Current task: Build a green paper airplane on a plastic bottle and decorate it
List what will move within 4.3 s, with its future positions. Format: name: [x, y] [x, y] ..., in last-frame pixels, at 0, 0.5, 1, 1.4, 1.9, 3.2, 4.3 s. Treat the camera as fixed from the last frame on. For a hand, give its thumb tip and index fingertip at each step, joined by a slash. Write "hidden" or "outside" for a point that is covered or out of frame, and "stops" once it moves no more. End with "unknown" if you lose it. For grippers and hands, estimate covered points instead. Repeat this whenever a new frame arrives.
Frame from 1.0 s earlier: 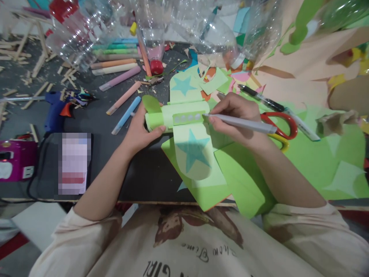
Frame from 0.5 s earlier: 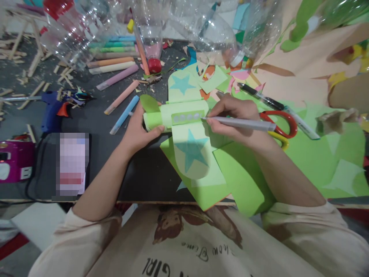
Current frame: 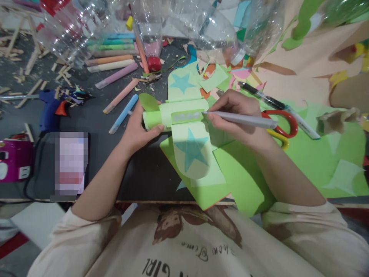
green paper and bottle airplane: [184, 115] [184, 115] [184, 115] [184, 114] [184, 115] [195, 84] [195, 84]
gray marker pen: [241, 119] [243, 118] [244, 120] [243, 119] [267, 107] [265, 103] [234, 127]
left hand: [163, 125]/[158, 105] [164, 125]/[158, 105] [164, 125]/[157, 105] [163, 125]/[157, 105] [163, 125]/[158, 106] [136, 119]/[138, 118] [154, 108]/[151, 88]
right hand: [205, 117]/[214, 119] [206, 116]/[212, 118] [206, 117]/[215, 121] [207, 116]/[216, 121] [228, 91]/[221, 91] [242, 94]/[243, 76] [227, 118]/[214, 122]

